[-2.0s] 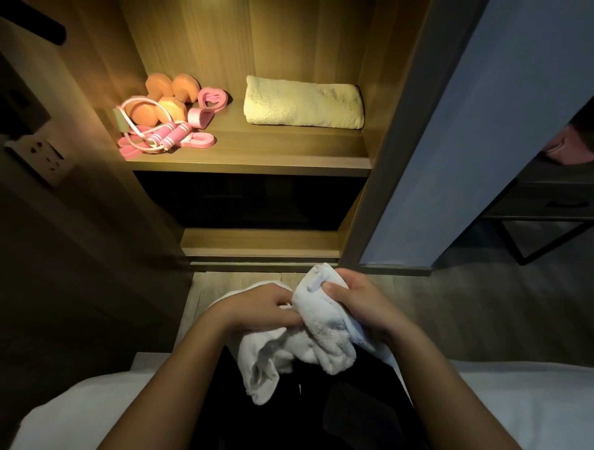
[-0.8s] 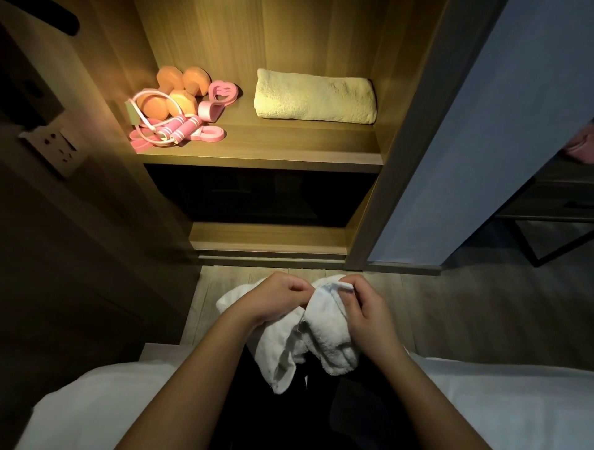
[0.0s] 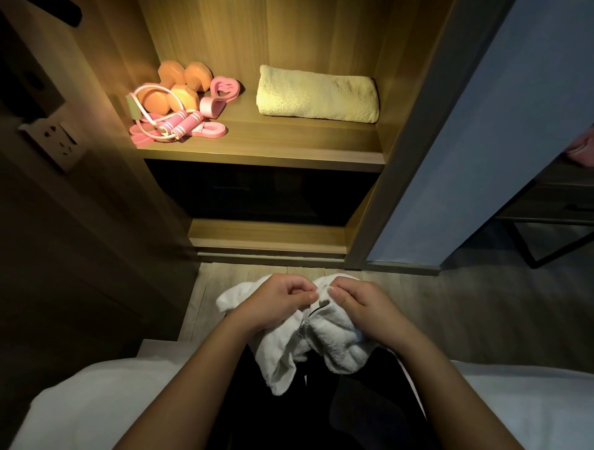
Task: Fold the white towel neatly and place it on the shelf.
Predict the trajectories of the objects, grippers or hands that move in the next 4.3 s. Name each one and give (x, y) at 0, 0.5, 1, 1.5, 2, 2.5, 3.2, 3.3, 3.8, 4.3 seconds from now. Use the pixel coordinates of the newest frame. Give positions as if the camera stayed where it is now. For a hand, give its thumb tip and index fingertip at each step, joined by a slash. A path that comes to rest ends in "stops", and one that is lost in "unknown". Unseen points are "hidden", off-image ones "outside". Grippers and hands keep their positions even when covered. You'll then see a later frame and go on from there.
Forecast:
white towel with gold logo: (300, 331) (300, 331) (297, 330) (293, 335) (310, 327) (320, 203) (290, 196) (291, 193) (298, 113) (295, 120)
left hand: (316, 295)/(320, 299) (315, 297)/(320, 300) (265, 291)/(269, 300) (235, 364)/(248, 352) (249, 310)/(244, 311) (61, 29)/(76, 51) outside/(52, 15) outside/(63, 6) outside outside
right hand: (326, 289)/(332, 304) (324, 295)/(323, 296) (337, 296)/(333, 303) (339, 300)/(331, 305) (341, 296)/(339, 305) (563, 77)/(545, 91) (533, 47)/(520, 60) (530, 40)/(516, 52) outside outside

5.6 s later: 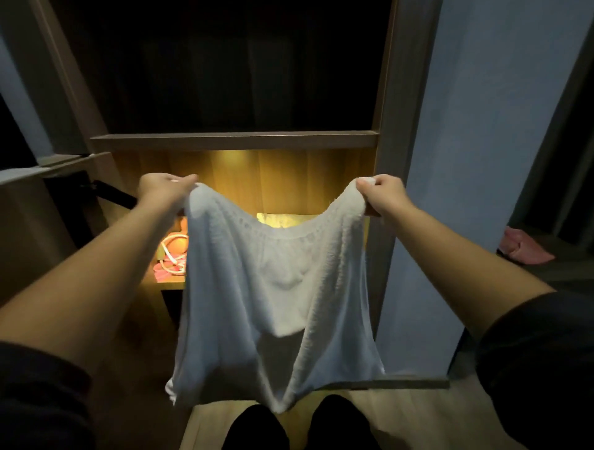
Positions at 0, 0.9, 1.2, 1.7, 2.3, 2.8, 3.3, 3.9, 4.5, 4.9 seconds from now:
white towel with gold logo: (278, 306) (283, 321) (280, 323) (280, 321) (276, 319) (280, 285) (287, 287) (289, 313) (308, 321) (328, 259)
left hand: (198, 175)/(193, 184) (270, 221)/(267, 214) (271, 222)/(270, 217) (273, 228)/(275, 221) (275, 220)/(266, 227) (233, 242)/(222, 220) (266, 376)/(268, 358) (194, 346)/(193, 359) (178, 373)/(173, 379) (239, 251)/(240, 245)
right hand: (358, 179)/(359, 184) (280, 213)/(278, 215) (281, 217)/(278, 217) (278, 221)/(272, 224) (277, 234)/(274, 226) (289, 178)/(289, 176) (294, 172)/(293, 171) (335, 177)/(337, 173) (359, 190)/(362, 186) (320, 160)/(316, 158)

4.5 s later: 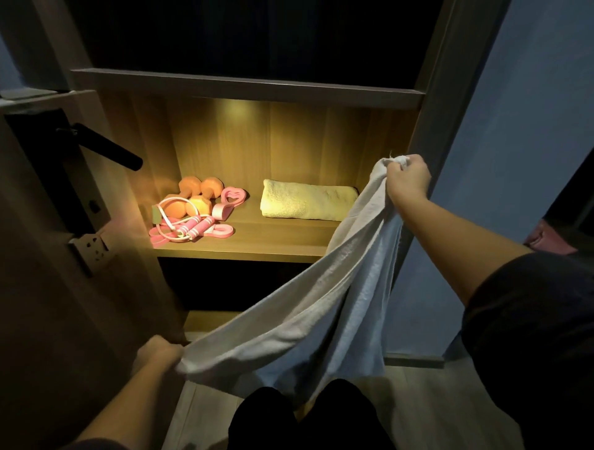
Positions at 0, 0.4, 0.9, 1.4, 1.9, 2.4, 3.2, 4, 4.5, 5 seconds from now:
white towel with gold logo: (323, 306) (355, 241) (343, 260) (337, 278) (346, 277) (330, 301) (342, 316) (336, 312) (321, 287) (323, 277)
left hand: (176, 349)/(170, 355) (249, 223)/(250, 216) (321, 203)/(336, 172) (293, 318)/(315, 251) (272, 308)/(283, 289) (253, 279)/(276, 279) (279, 358)/(280, 352) (261, 324)/(258, 323) (262, 210)/(253, 206) (237, 165)/(226, 166)
right hand: (395, 161)/(399, 157) (358, 119)/(353, 117) (386, 90)/(376, 98) (376, 121)/(366, 135) (393, 141)/(392, 155) (396, 195)/(398, 199) (397, 220)/(391, 217) (407, 233)/(395, 227) (416, 185)/(401, 180) (437, 165)/(424, 168)

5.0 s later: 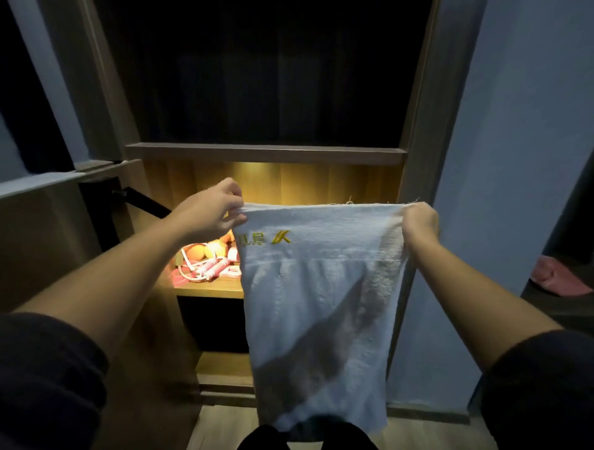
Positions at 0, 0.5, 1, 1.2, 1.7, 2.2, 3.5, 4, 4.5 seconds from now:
white towel with gold logo: (320, 311) (309, 307) (307, 277) (304, 294) (300, 301) (304, 333) outside outside outside
left hand: (246, 215)/(238, 217) (236, 196)/(230, 204) (223, 175)/(217, 183) (228, 190)/(219, 196) (213, 178)/(209, 175) (166, 166)/(153, 152) (294, 393)/(296, 400) (292, 409)/(302, 405) (277, 420)/(283, 413)
right hand: (418, 211)/(408, 213) (402, 198)/(391, 201) (395, 169)/(384, 171) (388, 191)/(377, 197) (397, 181)/(384, 182) (439, 183)/(435, 186) (301, 415)/(306, 425) (310, 402)/(307, 405) (294, 417)/(291, 419)

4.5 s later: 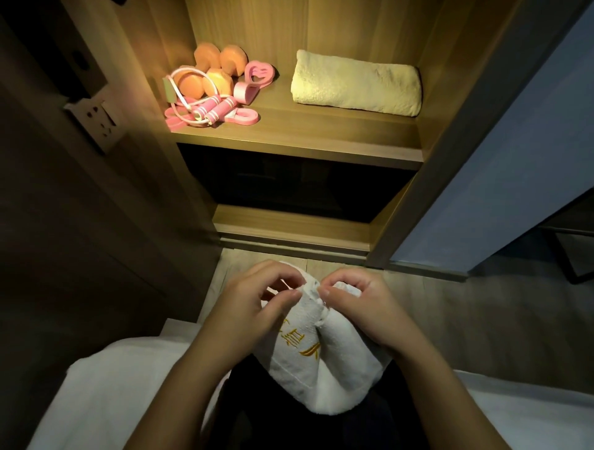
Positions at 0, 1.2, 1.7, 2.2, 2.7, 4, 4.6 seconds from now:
white towel with gold logo: (320, 348) (309, 352) (312, 337) (325, 309) (323, 316) (337, 255) (320, 352)
left hand: (299, 291)/(306, 286) (266, 315)/(270, 322) (246, 296)/(244, 299) (216, 279)/(219, 275) (234, 307)/(224, 301) (202, 224)/(199, 196) (243, 395)/(264, 379)
right hand: (318, 287)/(314, 290) (278, 310)/(275, 315) (323, 261)/(320, 270) (398, 250)/(394, 259) (402, 259)/(393, 256) (473, 198)/(480, 187) (408, 356)/(386, 337)

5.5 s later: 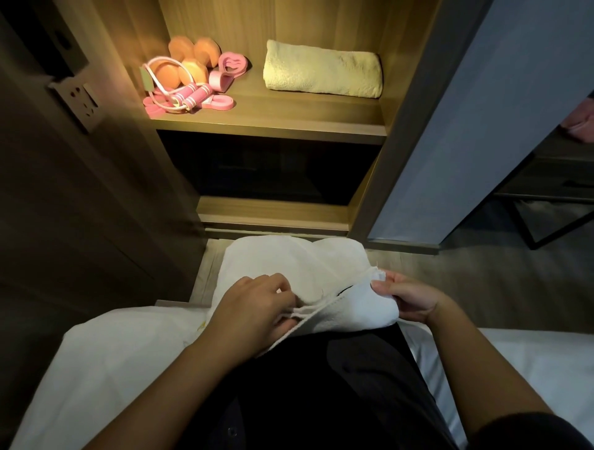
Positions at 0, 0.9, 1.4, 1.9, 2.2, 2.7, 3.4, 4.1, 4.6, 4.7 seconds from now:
white towel with gold logo: (302, 289) (291, 289) (290, 291) (296, 294) (293, 299) (291, 302) (290, 304) (305, 273) (298, 151) (302, 110)
left hand: (305, 320)/(304, 304) (339, 327)/(329, 326) (353, 321)/(345, 313) (318, 341)/(318, 319) (265, 369)/(263, 354) (271, 372)/(277, 348) (251, 368)/(255, 356) (192, 292)/(195, 281) (173, 22)/(167, 20) outside
right hand: (368, 284)/(349, 276) (383, 298)/(374, 289) (381, 303)/(369, 293) (376, 300)/(357, 291) (373, 297)/(351, 286) (372, 296)/(353, 286) (375, 298)/(354, 289) (399, 259)/(380, 248) (426, 17)/(419, 22) outside

